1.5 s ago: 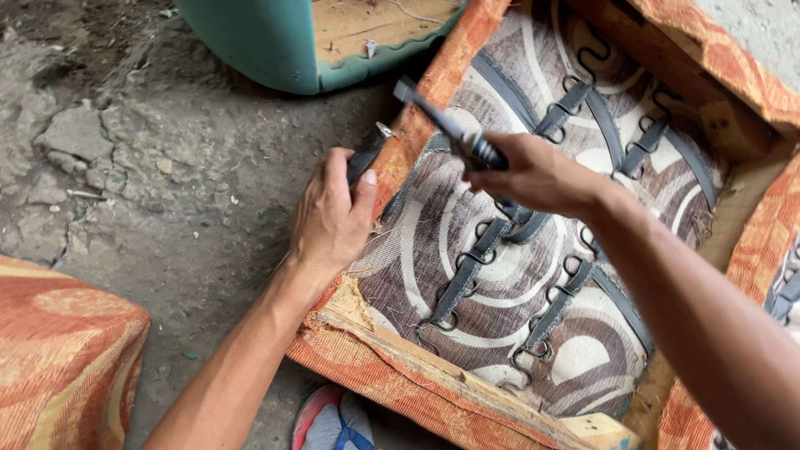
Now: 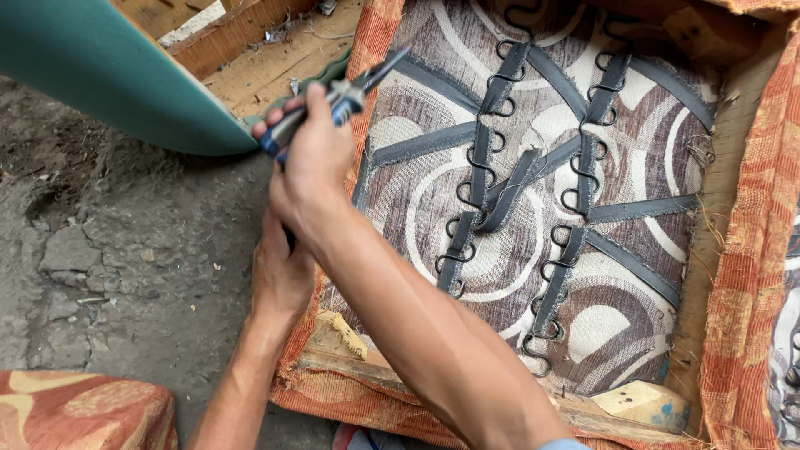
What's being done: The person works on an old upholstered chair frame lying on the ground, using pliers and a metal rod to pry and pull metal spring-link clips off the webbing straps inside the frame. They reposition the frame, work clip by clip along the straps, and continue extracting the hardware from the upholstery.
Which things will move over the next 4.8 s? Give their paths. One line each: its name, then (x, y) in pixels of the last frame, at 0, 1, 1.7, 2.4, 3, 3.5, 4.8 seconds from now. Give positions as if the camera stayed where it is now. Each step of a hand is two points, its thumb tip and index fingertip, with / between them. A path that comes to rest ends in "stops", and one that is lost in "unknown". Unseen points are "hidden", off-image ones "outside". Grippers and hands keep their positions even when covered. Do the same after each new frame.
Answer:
blue-handled needle-nose pliers: (332, 103) (374, 164) (380, 162) (297, 124) (380, 167) (398, 221) (387, 189)
black-handled metal prying rod: (289, 238) (292, 209) (293, 210) (292, 208) (291, 207) (297, 201) (277, 202)
left hand: (311, 214)/(287, 186) (307, 211)/(300, 218) (307, 214)/(301, 221) (303, 214)/(296, 214) (303, 212)/(296, 219) (313, 209)/(303, 211) (293, 206)/(292, 222)
right hand: (316, 79)/(303, 96) (366, 159)/(338, 166) (379, 162)/(344, 168) (279, 99)/(261, 110) (354, 148)/(336, 160) (384, 241)/(363, 227) (387, 191)/(390, 214)

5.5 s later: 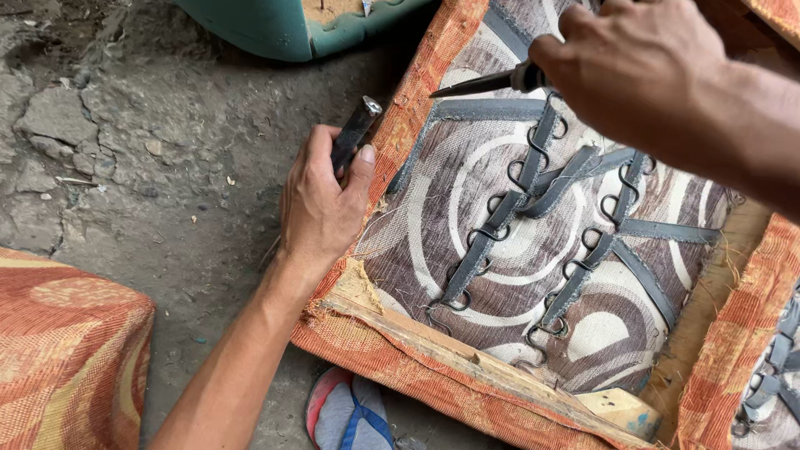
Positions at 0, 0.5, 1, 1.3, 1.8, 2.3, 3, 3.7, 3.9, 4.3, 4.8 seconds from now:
blue-handled needle-nose pliers: (515, 79) (477, 55) (453, 26) (513, 48) (554, 105) (520, 149) (486, 123) (438, 87) (445, 83) (441, 72) (481, 88)
black-handled metal prying rod: (351, 136) (357, 137) (377, 144) (378, 146) (375, 141) (355, 132) (373, 131) (361, 128) (352, 127) (349, 128) (360, 130)
orange upholstered chair frame with springs: (562, 206) (562, 198) (549, 179) (537, 170) (543, 174) (542, 174) (542, 179) (537, 183) (528, 168) (497, 162) (516, 177)
left hand: (369, 148)/(349, 151) (370, 144)/(354, 146) (382, 151)/(373, 158) (383, 155)/(368, 153) (395, 166)/(361, 146) (370, 143)/(356, 146) (376, 142)/(363, 140) (364, 138)/(353, 128) (354, 137)/(355, 134) (352, 135)/(351, 135) (362, 142)/(359, 138)
right hand: (575, 70)/(574, 55) (557, 59)/(558, 41) (421, 26)/(417, 7) (526, 32)/(537, 9) (576, 134)/(572, 119) (591, 116)/(558, 104) (541, 121)/(548, 96) (468, 71)/(476, 49) (456, 29)/outside (436, 32)/(407, 23) (541, 78)/(527, 62)

